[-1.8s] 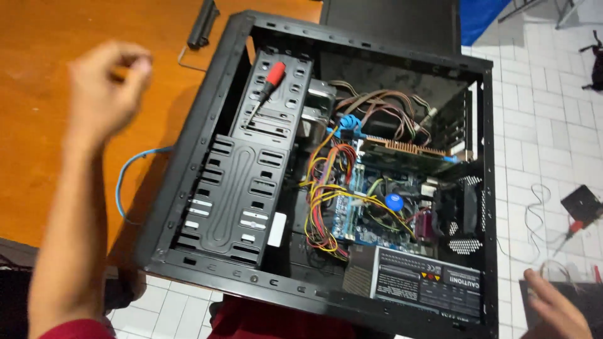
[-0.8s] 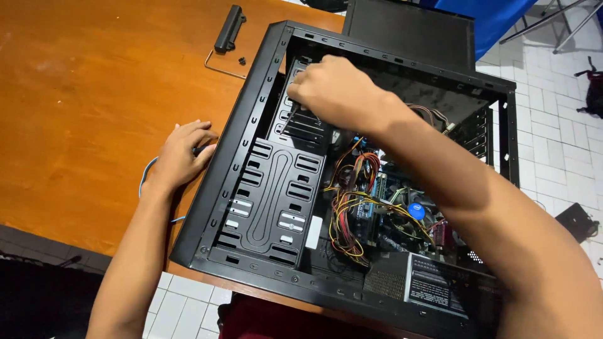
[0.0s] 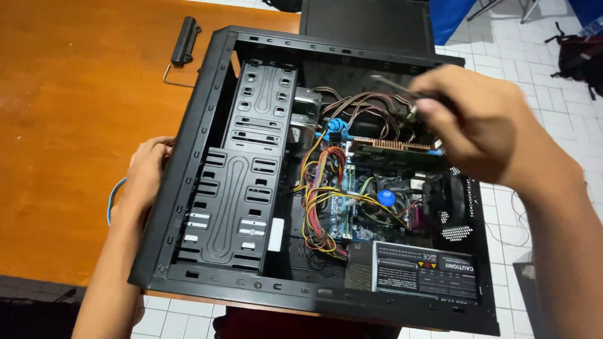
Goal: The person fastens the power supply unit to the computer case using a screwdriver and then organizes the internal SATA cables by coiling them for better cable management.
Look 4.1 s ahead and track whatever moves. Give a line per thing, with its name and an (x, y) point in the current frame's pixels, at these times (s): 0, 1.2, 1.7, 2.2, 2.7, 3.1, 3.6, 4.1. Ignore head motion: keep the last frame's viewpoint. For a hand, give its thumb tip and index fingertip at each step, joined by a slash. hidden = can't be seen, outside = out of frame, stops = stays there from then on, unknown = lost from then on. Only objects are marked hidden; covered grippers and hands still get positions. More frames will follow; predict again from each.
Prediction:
red-handled screwdriver: (426, 96) (526, 279) (509, 290) (485, 264) (489, 258) (478, 250) (479, 257) (481, 260)
left hand: (168, 154)/(173, 147) outside/(436, 239) (408, 317)/(428, 230) (401, 320)/(409, 234) (404, 330)/(412, 241) (404, 330)/(409, 239) (402, 336)/(404, 242) (395, 334)/(400, 239)
right hand: (425, 103)/(415, 96) (540, 289)/(526, 261) (523, 300)/(529, 292) (507, 276)/(512, 268) (516, 262)/(519, 264) (505, 263)/(508, 249) (505, 255)/(528, 275) (500, 266)/(517, 259)

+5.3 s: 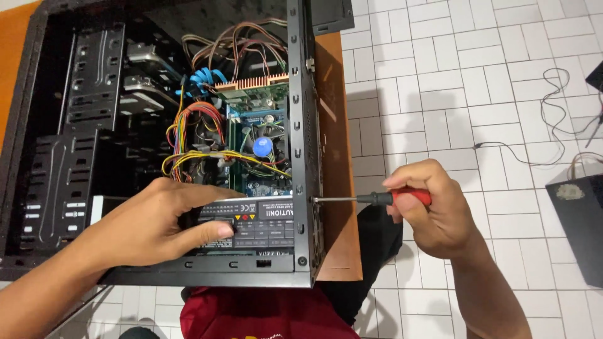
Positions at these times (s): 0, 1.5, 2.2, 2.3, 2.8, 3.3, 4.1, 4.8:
right hand: (403, 197)/(392, 180) (385, 205)/(399, 196) (390, 211)/(405, 188) (386, 203)/(395, 185) (400, 209)/(401, 207) (397, 195)/(401, 202) (380, 206)/(380, 187) (377, 207)/(379, 199)

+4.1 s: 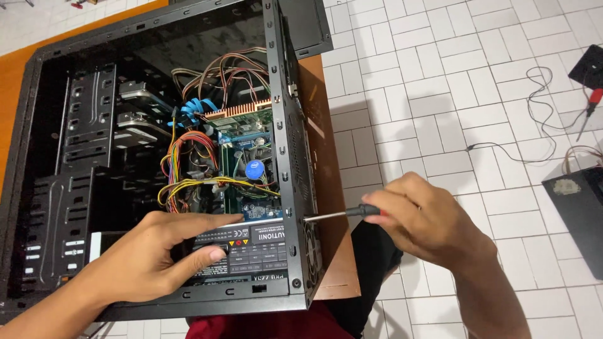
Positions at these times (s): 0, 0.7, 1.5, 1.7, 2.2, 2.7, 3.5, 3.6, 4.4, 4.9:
red-handled screwdriver: (360, 212) (359, 214) (385, 198) (401, 214) (392, 233) (377, 283) (376, 288) (373, 284) (376, 281) (374, 224)
left hand: (219, 252)/(235, 221) (218, 253)/(235, 225) (210, 334)/(224, 208) (215, 326)/(215, 223) (222, 317)/(203, 218) (236, 320)/(208, 221) (233, 320)/(209, 220) (232, 320)/(209, 222) (232, 321)/(207, 222) (227, 326)/(213, 217)
right hand: (370, 220)/(369, 202) (365, 223)/(367, 215) (387, 213)/(387, 205) (399, 225)/(398, 222) (391, 243)/(388, 238) (375, 295)/(382, 274) (383, 293)/(379, 296) (384, 285)/(377, 292) (384, 292)/(381, 268) (381, 232)/(377, 219)

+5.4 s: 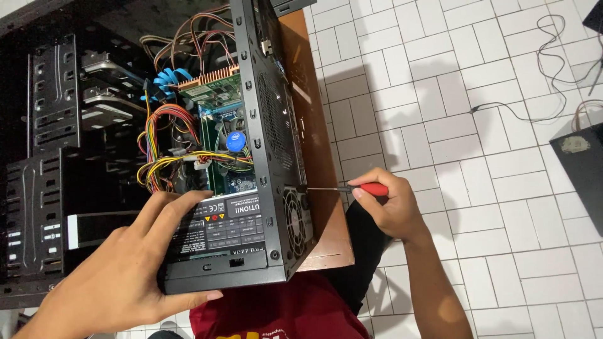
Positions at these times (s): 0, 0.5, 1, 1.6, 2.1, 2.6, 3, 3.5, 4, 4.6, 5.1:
red-handled screwdriver: (349, 189) (349, 189) (346, 187) (363, 235) (358, 237) (357, 235) (357, 233) (354, 231) stops
left hand: (217, 295)/(196, 193) (214, 297)/(197, 192) (215, 296)/(194, 197) (218, 292)/(196, 191) (218, 291)/(195, 190) (219, 288)/(195, 191) (225, 287)/(198, 191) (227, 283)/(196, 193) (225, 289)/(197, 193) (219, 287)/(194, 192) (216, 284)/(191, 190)
right hand: (359, 195)/(354, 191) (358, 198)/(352, 188) (356, 193)/(353, 183) (372, 242)/(370, 233) (366, 243)/(365, 236) (361, 242)/(365, 238) (361, 240)/(364, 237) (361, 236)/(364, 235) stops

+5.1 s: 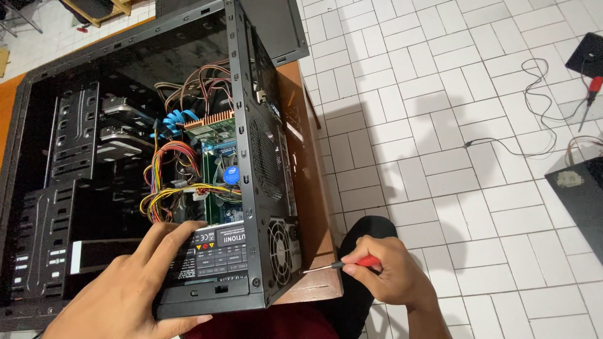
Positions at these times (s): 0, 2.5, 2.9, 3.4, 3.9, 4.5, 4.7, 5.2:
red-handled screwdriver: (342, 265) (387, 168) (306, 102) (305, 101) (311, 105) (295, 35) (200, 39) (176, 120)
loose blue SATA cable: hidden hidden hidden hidden hidden (7, 248) (7, 248) (62, 220)
left hand: (205, 318)/(188, 225) (211, 166)/(226, 131) (215, 168)/(230, 131) (219, 180)/(230, 132) (215, 177)/(230, 129) (90, 175)/(93, 136) (84, 180)/(89, 149) (63, 186)/(68, 168)
right hand: (348, 270)/(349, 268) (376, 183)/(373, 177) (290, 113)/(283, 107) (292, 113)/(283, 102) (296, 109)/(290, 104) (287, 50)/(265, 17) (209, 59)/(171, 36) (176, 134)/(168, 120)

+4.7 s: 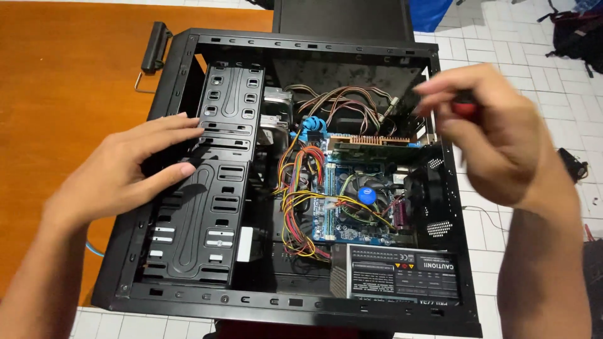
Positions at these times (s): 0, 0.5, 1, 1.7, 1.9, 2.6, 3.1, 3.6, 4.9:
red-handled screwdriver: (463, 111) (331, 144) (355, 127) (355, 139) (363, 133) (389, 136) (343, 97) (221, 122) (196, 129)
loose blue SATA cable: (92, 249) (107, 206) (115, 183) (32, 174) outside (292, 110) (177, 99) hidden (185, 54)
left hand: (186, 170)/(198, 135) (137, 166)/(150, 146) (129, 208)/(112, 175) (43, 162)/(40, 143) outside (294, 110)/(304, 100) (190, 9)/(203, 32) unknown
right hand: (447, 124)/(425, 92) (331, 158)/(319, 139) (348, 127)/(341, 114) (348, 142)/(342, 129) (354, 131)/(347, 120) (352, 154)/(354, 119) (336, 108)/(323, 93) (217, 161)/(212, 154) unknown

